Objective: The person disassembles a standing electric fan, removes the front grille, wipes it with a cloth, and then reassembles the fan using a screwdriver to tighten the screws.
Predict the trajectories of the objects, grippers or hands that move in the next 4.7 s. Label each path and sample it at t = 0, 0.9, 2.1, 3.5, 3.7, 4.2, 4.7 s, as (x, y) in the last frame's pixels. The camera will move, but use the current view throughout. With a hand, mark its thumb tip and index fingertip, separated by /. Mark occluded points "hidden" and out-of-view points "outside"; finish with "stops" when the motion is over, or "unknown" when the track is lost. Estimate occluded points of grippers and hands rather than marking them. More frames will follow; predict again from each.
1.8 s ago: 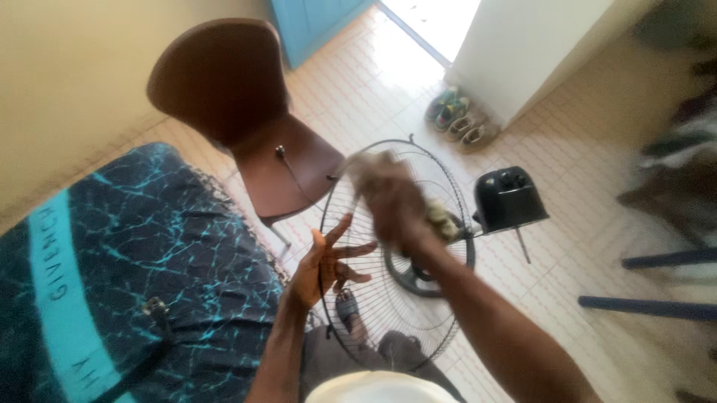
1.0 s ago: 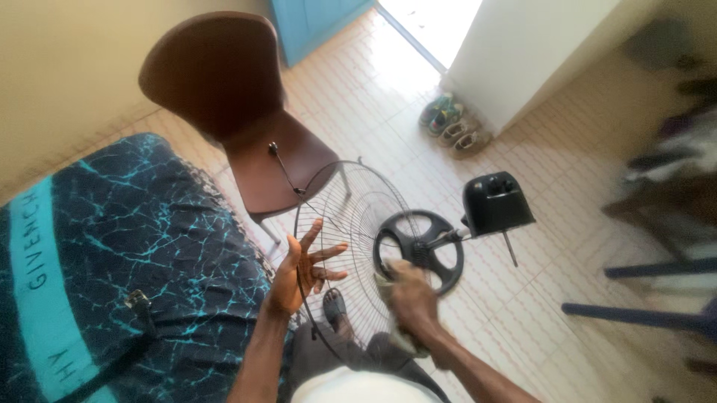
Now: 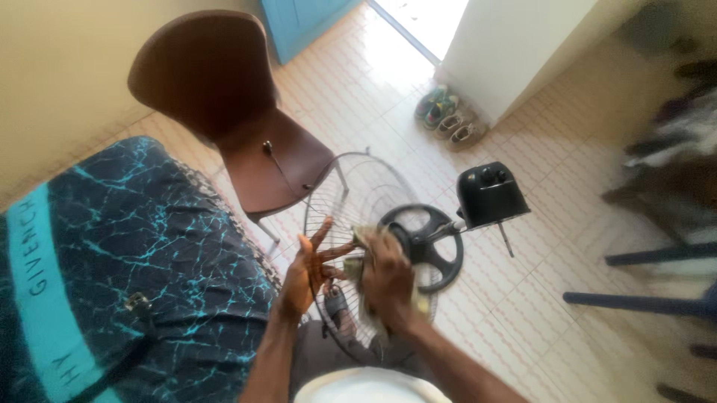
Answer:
round wire fan grille: (367, 255) (371, 254) (326, 220) (329, 207) (337, 200) (322, 202) (347, 201)
olive green cloth: (375, 274) (395, 246) (422, 335) (416, 287) (423, 275) (380, 310) (405, 279)
left hand: (296, 236)/(327, 219) (340, 231)/(363, 240) (289, 228)/(310, 222) (352, 294)/(339, 246) (355, 288)/(340, 241) (359, 275)/(340, 230) (338, 258)/(328, 220)
right hand: (371, 249)/(368, 239) (358, 212)/(353, 211) (411, 293)/(404, 293) (410, 256)/(403, 259) (416, 243)/(407, 245) (375, 274)/(371, 278) (395, 250)/(388, 255)

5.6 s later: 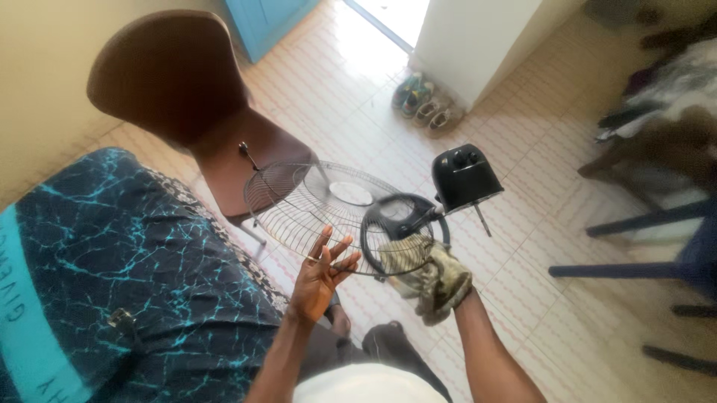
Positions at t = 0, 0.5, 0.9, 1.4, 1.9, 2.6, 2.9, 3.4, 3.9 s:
round wire fan grille: (336, 215) (314, 212) (322, 223) (307, 211) (317, 241) (336, 225) (335, 213) (335, 258) (321, 242)
olive green cloth: (428, 276) (381, 297) (421, 263) (404, 274) (368, 283) (433, 294) (421, 265) (391, 290) (394, 299)
left hand: (326, 250)/(330, 228) (335, 246)/(323, 224) (331, 264)/(322, 239) (276, 254)/(281, 228) (345, 252)/(338, 239) (322, 272)/(321, 245) (334, 261)/(323, 229) (336, 258)/(350, 247) (378, 268)/(388, 258)
right hand: (421, 239)/(411, 245) (372, 270)/(368, 280) (416, 223)/(407, 231) (391, 243)/(383, 254) (358, 254)/(354, 265) (418, 261)/(409, 274) (414, 235)/(403, 246) (385, 255)/(377, 268) (389, 257)/(381, 271)

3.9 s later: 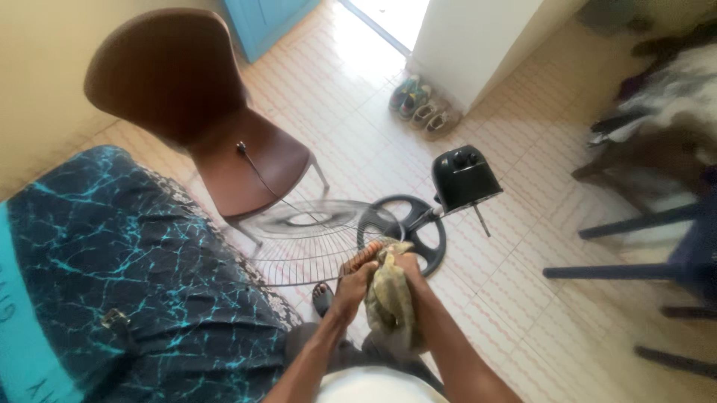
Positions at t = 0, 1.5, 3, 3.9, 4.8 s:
round wire fan grille: (319, 238) (304, 220) (333, 217) (262, 203) (279, 141)
olive green cloth: (391, 297) (394, 275) (423, 262) (380, 304) (266, 169)
left hand: (376, 264)/(387, 255) (291, 268)/(302, 239) (358, 299)/(358, 261) (295, 257)/(285, 226) (288, 237)/(293, 210)
right hand: (386, 254)/(379, 268) (395, 240)/(382, 254) (437, 218)/(422, 226) (372, 255)/(359, 261) (399, 165)/(381, 174)

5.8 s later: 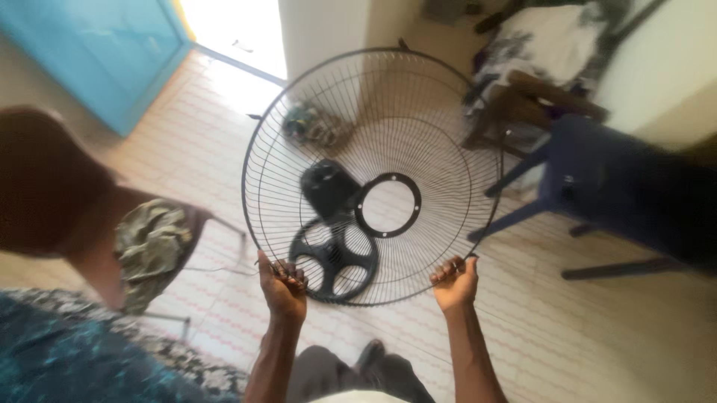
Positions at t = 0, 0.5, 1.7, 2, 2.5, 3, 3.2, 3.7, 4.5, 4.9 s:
round wire fan grille: (375, 181) (518, 199) (530, 139) (516, 134) (580, 130) (576, 163) (546, 189) (539, 239) (398, 235) (383, 223)
left hand: (256, 253)/(278, 277) (359, 239)/(377, 261) (401, 151)/(409, 161) (382, 161)/(389, 170) (389, 203)/(398, 203) (428, 275)/(424, 276) (429, 302)/(424, 301) (404, 326)/(395, 331) (346, 335)/(351, 327) (323, 323)/(330, 315)
right hand: (478, 256)/(455, 262) (586, 293)/(555, 295) (568, 203)/(563, 209) (601, 179)/(595, 183) (616, 98)/(593, 119) (518, 134)/(511, 149) (493, 152)/(487, 158) (475, 186)/(468, 197) (450, 184)/(452, 166) (419, 168)/(414, 170)

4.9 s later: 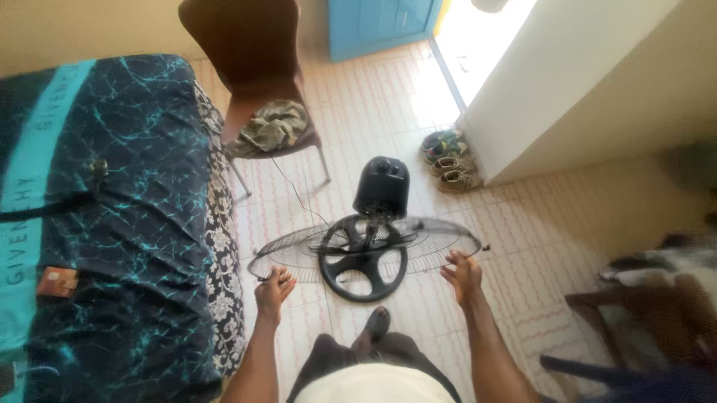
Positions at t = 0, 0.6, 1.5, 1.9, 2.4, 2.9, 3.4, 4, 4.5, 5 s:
round wire fan grille: (366, 246) (376, 215) (369, 225) (367, 216) stops
left hand: (274, 266)/(286, 269) (300, 232)/(289, 237) (303, 226)/(288, 227) (307, 239)/(311, 242) (371, 293)/(372, 288) (420, 345)/(416, 348) outside (605, 394)/(604, 396) (627, 388)/(627, 395) (622, 388)/(611, 383)
right hand: (455, 252)/(452, 251) (462, 241)/(458, 245) (454, 246)/(456, 245) (428, 272)/(427, 273) (378, 290)/(380, 289) (428, 344)/(421, 344) outside outside outside outside

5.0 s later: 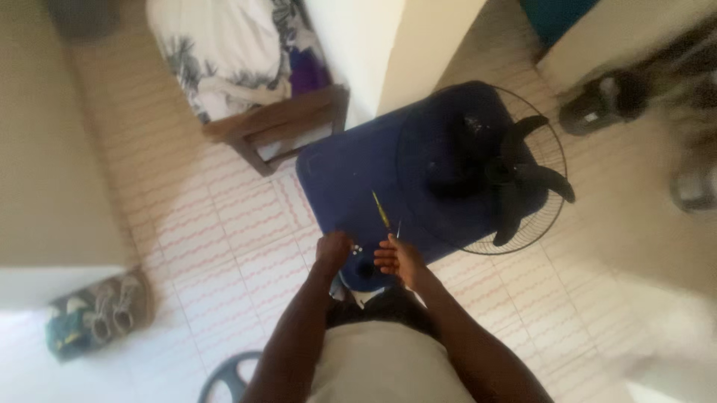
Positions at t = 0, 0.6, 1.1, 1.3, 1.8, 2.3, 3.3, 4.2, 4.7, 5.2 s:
screwdriver with silver shaft: (398, 237) (396, 235) (394, 232) (396, 233) (395, 234) (394, 236) (392, 240) (394, 299) (395, 336) outside
left hand: (350, 242)/(348, 247) (353, 248)/(352, 246) (350, 253)/(352, 254) (367, 247)/(363, 245) (349, 246)/(347, 245) (353, 251)/(352, 252) (360, 249)/(358, 251) (394, 292)/(392, 282) (411, 352)/(406, 351) outside
right hand: (392, 236)/(381, 246) (385, 232)/(388, 244) (384, 229)/(379, 245) (386, 229)/(379, 247) (385, 231)/(383, 246) (392, 233)/(387, 246) (399, 231)/(391, 245) (378, 267)/(377, 282) (389, 332)/(393, 340) outside

